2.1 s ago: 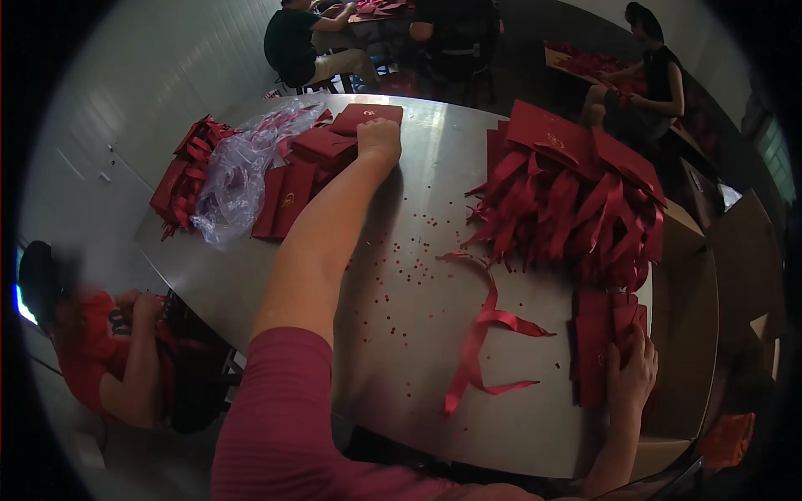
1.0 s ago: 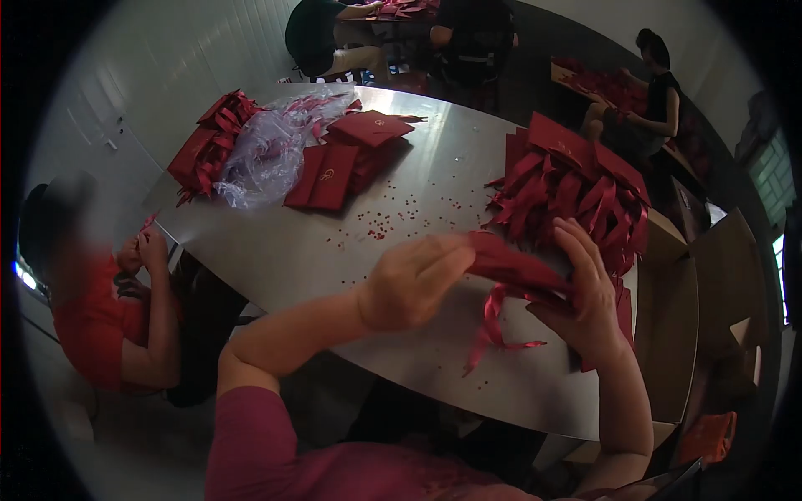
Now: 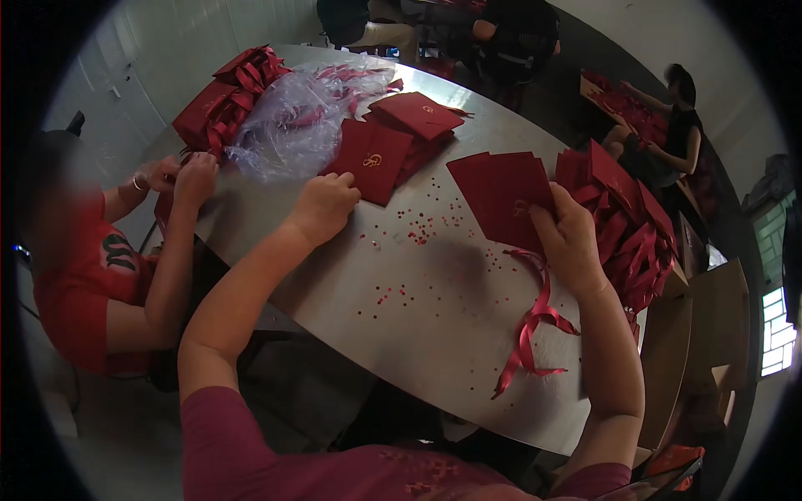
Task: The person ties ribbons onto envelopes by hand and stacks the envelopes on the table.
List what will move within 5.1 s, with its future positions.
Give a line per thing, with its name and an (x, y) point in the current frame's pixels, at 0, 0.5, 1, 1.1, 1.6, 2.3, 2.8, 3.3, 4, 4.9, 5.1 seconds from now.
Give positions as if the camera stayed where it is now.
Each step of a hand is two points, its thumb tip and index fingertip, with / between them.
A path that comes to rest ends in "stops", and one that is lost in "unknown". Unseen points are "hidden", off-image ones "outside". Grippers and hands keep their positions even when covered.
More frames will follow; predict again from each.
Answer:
small bunch of red envelopes: (504, 198) (470, 154) (412, 114) (408, 118) (417, 118) (414, 122) (411, 121) (449, 95) (366, 216) stops
thin stack of red envelopes: (370, 160) (381, 194) (367, 216) (365, 215) (358, 218) (358, 218) (358, 218) (358, 218) (358, 218) hidden hidden
red envelope with gold emblem: hidden hidden hidden hidden hidden hidden hidden (427, 135) (427, 135) (471, 111) (401, 68)
left hand: (349, 202)/(348, 196) (354, 224)/(360, 202) (390, 249)/(365, 199) (392, 259)/(370, 208) unknown
right hand: (536, 209)/(529, 192) (506, 185)/(494, 153) (411, 121)/(432, 97) (377, 136)/(407, 91) (379, 170)/(374, 108) (398, 160)/(427, 104) (416, 149)/(428, 115) (486, 108)/(480, 92) (369, 192)/(343, 174) (478, 96)/(479, 82) (410, 97)/(429, 91)

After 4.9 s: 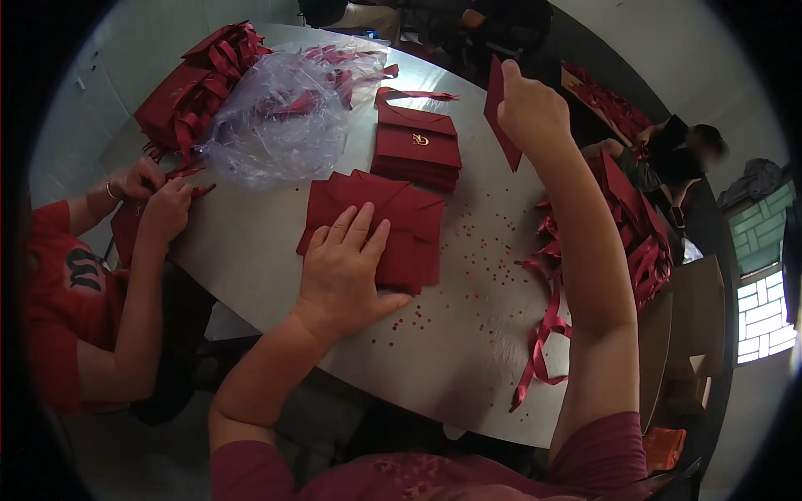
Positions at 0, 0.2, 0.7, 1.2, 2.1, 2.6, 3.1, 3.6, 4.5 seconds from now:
thick stack of red envelopes: (416, 148) (416, 148) (416, 148) (411, 149) (413, 149) (407, 146) (407, 146) (407, 142) (406, 128)
red envelope with gold emblem: (501, 115) (423, 55) (424, 142) (431, 154) (419, 144) hidden hidden hidden hidden
red satin ribbon: (414, 94) (414, 94) (414, 94) (414, 94) (414, 94) (380, 87) outside hidden hidden
right hand: (510, 99)/(510, 83) (430, 90)/(447, 85) (417, 132)/(389, 105) (423, 153)/(413, 118) (416, 167)/(436, 120) (372, 86)/(381, 88) outside/(349, 6) (404, 176)/(402, 128) (405, 158)/(380, 113)

